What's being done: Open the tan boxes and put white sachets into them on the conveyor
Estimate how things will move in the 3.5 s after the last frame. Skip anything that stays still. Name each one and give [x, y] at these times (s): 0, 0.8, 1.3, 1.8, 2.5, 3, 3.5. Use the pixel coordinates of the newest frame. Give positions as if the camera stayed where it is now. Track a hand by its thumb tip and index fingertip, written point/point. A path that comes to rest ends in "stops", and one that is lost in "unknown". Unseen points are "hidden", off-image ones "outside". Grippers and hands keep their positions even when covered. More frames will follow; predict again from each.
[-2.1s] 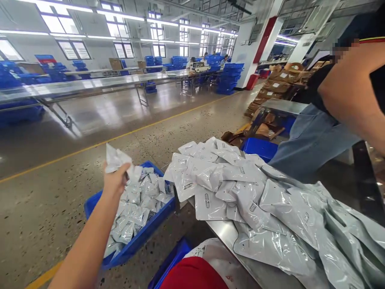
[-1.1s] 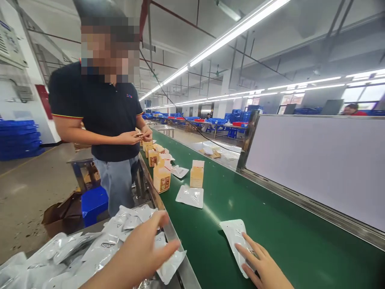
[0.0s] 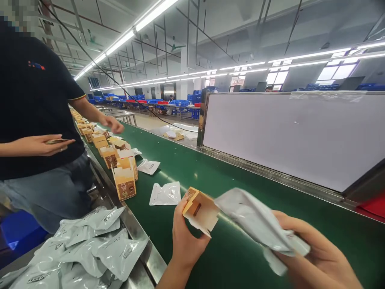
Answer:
tan box: [200, 210] [237, 264] hidden hidden hidden hidden hidden
white sachet: [165, 193] [165, 193] [165, 193] [186, 222] [210, 270] hidden hidden
tan box: [125, 182] [125, 182] [125, 182] [141, 182] [193, 230] hidden hidden
tan box: hidden hidden hidden [139, 200] [139, 200] [139, 200] [159, 201]
left hand: [202, 226]/[187, 200] outside/[221, 248] [147, 193]/[106, 190] [142, 199]/[127, 188] [191, 249]/[183, 226] [202, 248]/[179, 220] [169, 211]/[153, 201]
right hand: [273, 243]/[266, 232] outside/[231, 270] unknown

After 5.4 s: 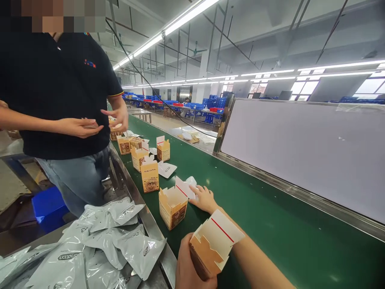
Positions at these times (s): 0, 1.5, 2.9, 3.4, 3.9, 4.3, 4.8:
tan box: [173, 206] [205, 239] outside hidden hidden hidden hidden
tan box: [150, 175] [150, 175] [150, 175] [174, 219] [203, 270] [222, 265] outside
white sachet: [143, 252] [143, 252] [143, 252] [136, 251] [217, 248] [248, 281] outside
left hand: [208, 270]/[191, 236] [201, 262]/[187, 231] outside/[231, 269] unknown
right hand: [192, 195]/[195, 186] [209, 196]/[209, 187] unknown

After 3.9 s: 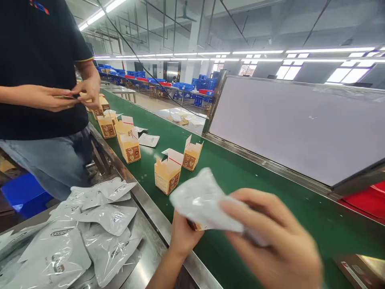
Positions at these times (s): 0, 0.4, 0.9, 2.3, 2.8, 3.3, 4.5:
tan box: [195, 224] [204, 217] [223, 231] hidden hidden hidden hidden
white sachet: [208, 205] [229, 227] [237, 239] hidden hidden hidden hidden
tan box: [168, 173] [168, 173] [168, 173] hidden [193, 204] [237, 230] hidden
white sachet: hidden [189, 156] [189, 156] [208, 168] hidden hidden hidden
tan box: [129, 146] [129, 146] [129, 146] [129, 146] [129, 146] [129, 146] [193, 201]
left hand: [199, 215]/[191, 202] [204, 222]/[196, 204] [216, 233]/[213, 216] unknown
right hand: [221, 222]/[207, 212] [237, 231]/[230, 224] [243, 227]/[241, 234] [198, 173]/[196, 168] [235, 203]/[228, 196] [224, 230]/[220, 235] unknown

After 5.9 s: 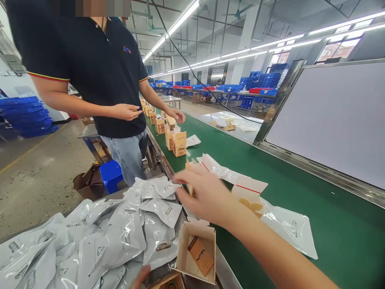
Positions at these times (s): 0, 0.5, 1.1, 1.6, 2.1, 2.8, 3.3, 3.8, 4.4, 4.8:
tan box: [248, 198] [248, 198] [248, 198] [315, 277] outside hidden hidden hidden hidden hidden
white sachet: [292, 230] [292, 230] [292, 230] outside outside hidden hidden hidden hidden hidden
tan box: hidden [205, 195] [205, 195] [205, 195] [205, 195] [205, 195] [205, 195] outside outside outside
white sachet: hidden [241, 198] [241, 198] [241, 198] [241, 198] [241, 198] [241, 198] [241, 198] hidden outside

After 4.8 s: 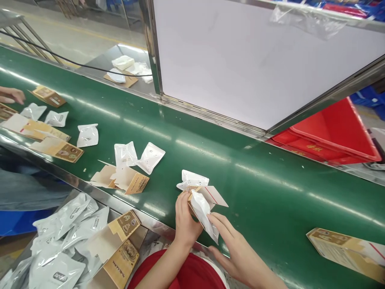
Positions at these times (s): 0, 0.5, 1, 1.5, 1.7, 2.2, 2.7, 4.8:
tan box: [202, 202] [218, 223] [279, 225] [286, 230] [286, 230] [286, 230] hidden hidden
white sachet: [205, 214] [246, 223] [305, 235] [305, 237] [305, 237] hidden hidden hidden
white sachet: [193, 181] [193, 181] [193, 181] [223, 177] [173, 169] hidden hidden hidden
tan box: [133, 181] [133, 181] [133, 181] [152, 187] [164, 184] [182, 194] [241, 227] hidden
tan box: [60, 150] [60, 150] [60, 150] [60, 150] [60, 150] [60, 150] [60, 150] [129, 190]
left hand: [200, 211]/[191, 195] [212, 232]/[212, 205] [162, 213]/[139, 205] [170, 193]/[149, 187] [175, 193]/[161, 184] [189, 200]/[186, 184] [231, 269]/[226, 227] [149, 193]/[119, 194]
right hand: [215, 243]/[205, 216] [207, 245]/[205, 223] [287, 226]/[283, 218] [228, 182]/[227, 177] [196, 180]/[186, 174] [193, 203]/[186, 202] [258, 208]/[253, 200] unknown

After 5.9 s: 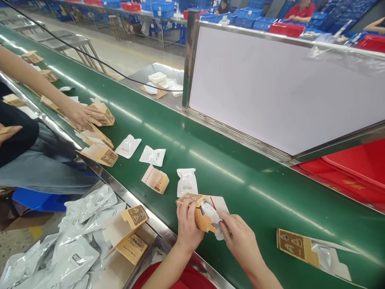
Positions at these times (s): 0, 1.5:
white sachet: [212, 217] [288, 232]
tan box: [199, 211] [271, 223]
tan box: [156, 179] [185, 203]
white sachet: [187, 182] [209, 193]
left hand: [200, 217]/[196, 203] [187, 210]/[174, 195]
right hand: [225, 224]/[216, 218] [213, 197]/[210, 190]

